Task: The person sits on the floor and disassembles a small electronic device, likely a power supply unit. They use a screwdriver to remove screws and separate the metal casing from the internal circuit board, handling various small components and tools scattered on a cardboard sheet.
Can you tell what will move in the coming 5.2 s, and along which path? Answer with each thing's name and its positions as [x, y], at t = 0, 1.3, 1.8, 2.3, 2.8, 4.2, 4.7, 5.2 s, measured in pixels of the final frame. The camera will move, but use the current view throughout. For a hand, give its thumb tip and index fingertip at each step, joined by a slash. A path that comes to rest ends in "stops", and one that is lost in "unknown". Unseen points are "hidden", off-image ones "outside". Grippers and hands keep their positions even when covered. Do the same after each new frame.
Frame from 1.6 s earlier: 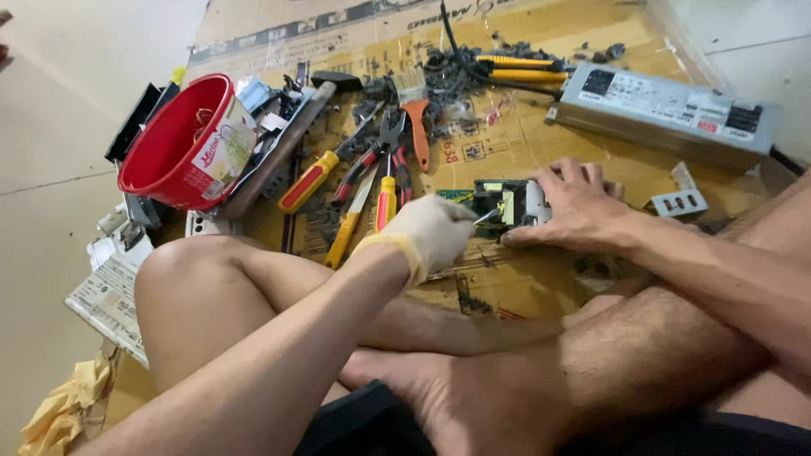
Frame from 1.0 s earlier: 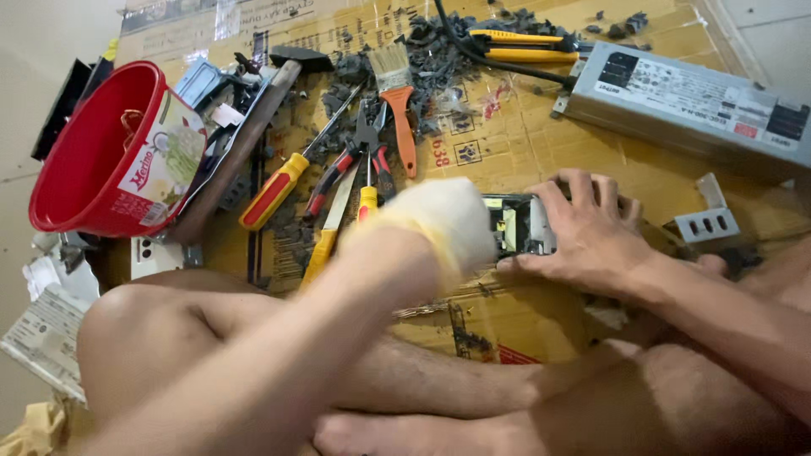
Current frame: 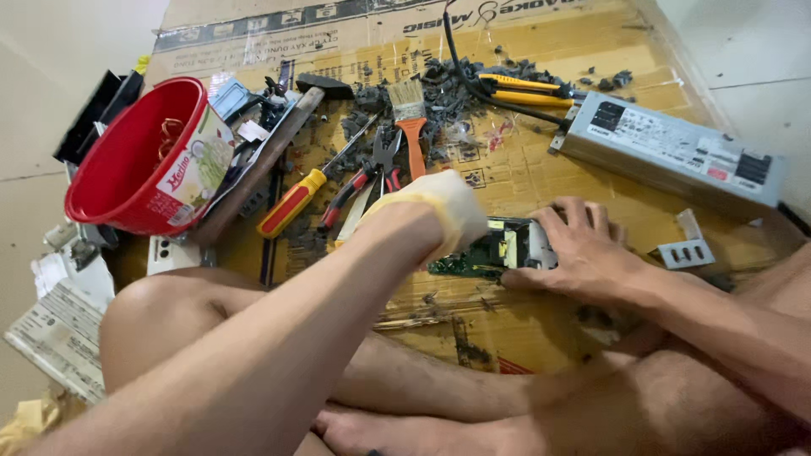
green circuit board with metal casing: [507, 250] [481, 247] [525, 244] [464, 238] [583, 243] [520, 247] stops
thin metal screwdriver: hidden hidden hidden hidden hidden [469, 232] [478, 237] [488, 242]
left hand: [470, 220]/[460, 223] [536, 262]/[540, 260] [502, 233]/[488, 229] [527, 248]/[528, 233] [553, 243]/[544, 246] [458, 239]/[450, 228] [488, 215]/[481, 225] [485, 258]/[491, 256]
right hand: [507, 271]/[529, 222] [540, 239]/[557, 219] [505, 286]/[532, 226] [582, 247]/[589, 233] [578, 254]/[598, 217] [535, 273]/[554, 222] stops

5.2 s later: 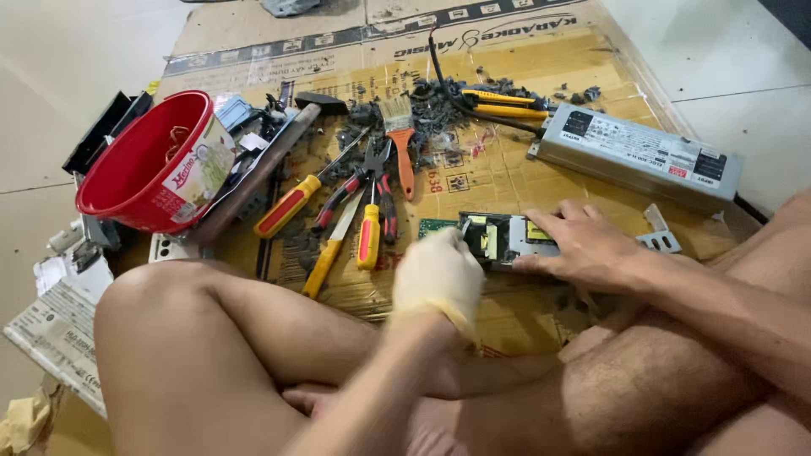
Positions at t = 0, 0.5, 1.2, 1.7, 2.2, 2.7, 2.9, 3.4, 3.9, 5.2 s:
green circuit board with metal casing: [502, 241] [521, 231] [499, 263] [496, 243] [463, 264] [469, 251] [468, 250] [466, 253] [446, 269] [446, 269]
thin metal screwdriver: [464, 231] [461, 228] [457, 225] [440, 248] [433, 266] [426, 244] [417, 245] [428, 253] stops
yellow tape scrap: [443, 229] [443, 229] [443, 229] [443, 229] [443, 229] [443, 229] [443, 229] [443, 229] hidden [481, 218]
left hand: [461, 244]/[468, 245] [491, 216]/[488, 213] [450, 248]/[463, 253] [442, 243]/[436, 246] [422, 273]/[431, 269] [412, 267]/[424, 269] [401, 266]/[413, 264] [410, 273]/[427, 266] [422, 267]/[422, 279] [426, 268]/[424, 282]
right hand: [510, 264]/[526, 216] [508, 265]/[524, 215] [509, 265]/[521, 217] [508, 263]/[529, 215] [472, 267]/[504, 230] [470, 261]/[500, 208] [469, 266]/[500, 209] [468, 271]/[498, 208] [444, 230]/[453, 220] [464, 265]/[457, 245]

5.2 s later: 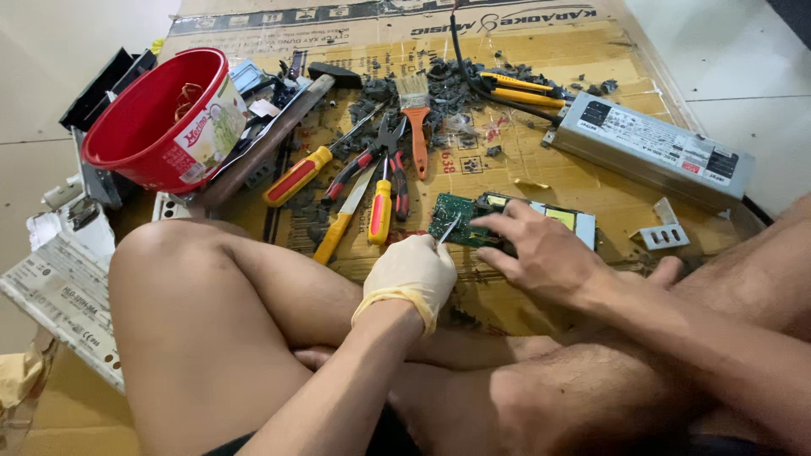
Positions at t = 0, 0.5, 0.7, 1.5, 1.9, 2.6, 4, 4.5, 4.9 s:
green circuit board with metal casing: [514, 223] [514, 223] [514, 223] [524, 220] [572, 213] [521, 238] [511, 223] [532, 235] [534, 226]
thin metal screwdriver: [449, 231] [447, 233] [448, 232] hidden hidden [508, 249] [560, 216] [542, 257] [527, 242]
yellow tape scrap: [497, 201] [521, 187] [530, 189] stops
left hand: [442, 245]/[438, 260] [441, 246]/[435, 262] [442, 248]/[436, 263] [493, 252]/[495, 259] [523, 232]/[508, 227] [529, 280]/[531, 285] [556, 267]/[545, 259] [543, 275]/[535, 279] [534, 259]/[536, 248]
right hand: [482, 244]/[473, 225] [533, 190]/[521, 203] [557, 201]/[563, 195] [529, 262]/[536, 208] [524, 261]/[539, 202] [530, 261]/[544, 206] [530, 266]/[542, 210] [537, 261]/[556, 218] [536, 246]/[557, 211]

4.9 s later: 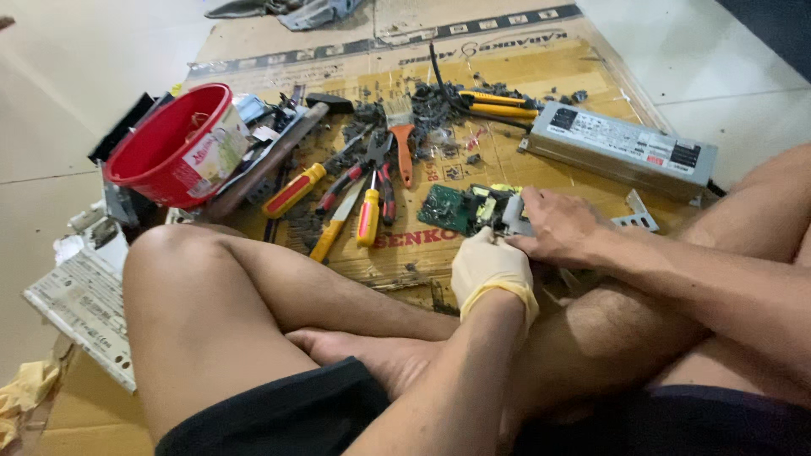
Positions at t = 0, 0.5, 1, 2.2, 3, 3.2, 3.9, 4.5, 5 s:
green circuit board with metal casing: [494, 212] [494, 212] [516, 220] [495, 219] [473, 217] [488, 222] [491, 223] [495, 229] [481, 228]
thin metal screwdriver: [494, 231] [495, 235] hidden [501, 244] hidden hidden [511, 250] [489, 233] [463, 250]
left hand: [500, 244]/[504, 236] [479, 248]/[482, 254] [500, 219]/[486, 225] [493, 269]/[493, 271] [565, 241]/[544, 252] [516, 269]/[514, 279] [506, 264]/[512, 263] [484, 237]/[489, 235] [453, 263]/[459, 259]
right hand: [510, 239]/[528, 206] [501, 230]/[523, 198] [514, 258]/[517, 195] [568, 260]/[560, 203] [551, 240]/[548, 216] [542, 248]/[552, 222] [541, 253]/[560, 222] [554, 248]/[540, 196] [522, 255]/[532, 198]

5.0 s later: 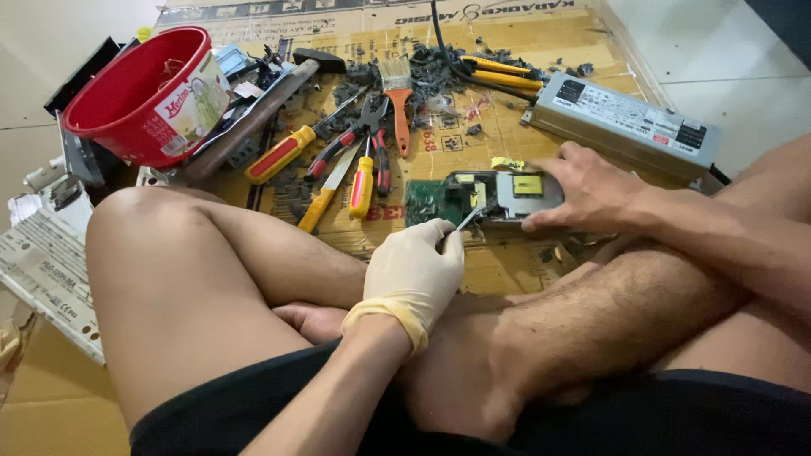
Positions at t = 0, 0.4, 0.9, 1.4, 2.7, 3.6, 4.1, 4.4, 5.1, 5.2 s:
green circuit board with metal casing: [488, 198] [487, 199] [484, 197] [493, 189] [488, 199] [486, 183] [490, 194] [492, 193] [467, 167] [506, 197]
left hand: [457, 234]/[461, 231] [460, 233]/[457, 229] [465, 237]/[461, 236] [461, 236]/[465, 236] [464, 236]/[467, 230] [508, 211]/[497, 219] [466, 219]/[474, 220] [459, 211]/[467, 211] [526, 225]/[504, 212] [480, 206]/[466, 210]
right hand: [525, 229]/[537, 170] [523, 250]/[543, 188] [544, 219]/[541, 192] [513, 220]/[534, 164] [513, 241]/[537, 186] [528, 243]/[536, 188] [505, 261]/[536, 203] [507, 254]/[537, 208] [513, 252]/[538, 204] [506, 244]/[535, 201]

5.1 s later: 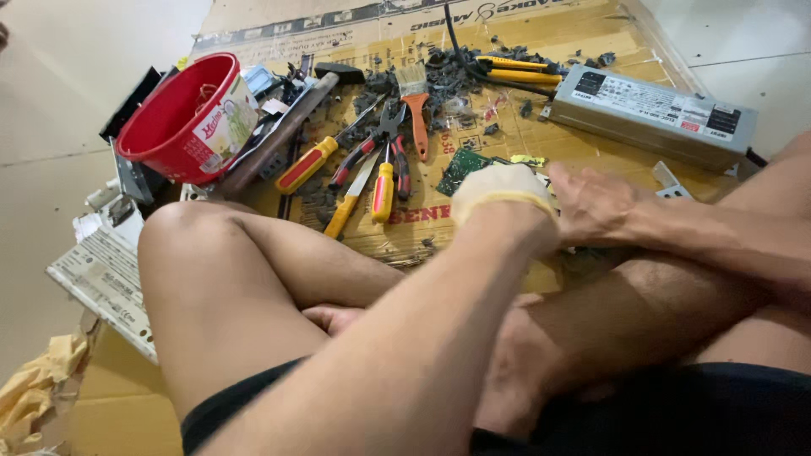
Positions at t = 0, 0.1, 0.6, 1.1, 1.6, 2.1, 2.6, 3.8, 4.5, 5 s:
green circuit board with metal casing: [482, 168] [521, 196] [518, 197] [515, 205] [505, 200] [505, 204] [521, 200] [512, 204] [508, 201] [506, 203]
thin metal screwdriver: hidden hidden hidden hidden hidden [493, 166] hidden hidden [500, 182] [483, 162]
left hand: [544, 223]/[523, 211] [498, 206]/[485, 210] [480, 209]/[490, 213] [460, 194]/[462, 190] [499, 166]/[489, 165] [493, 164]/[473, 162] [493, 169]/[491, 177] [480, 157]/[481, 163] [511, 216]/[493, 213] [474, 149]/[468, 152]
right hand: [534, 250]/[559, 201] [526, 243]/[555, 198] [521, 247]/[550, 200] [543, 250]/[548, 195] [505, 229]/[532, 172] [511, 233]/[537, 169] [513, 201]/[531, 167] [504, 233]/[536, 174] [512, 227]/[537, 172] [504, 228]/[538, 173]

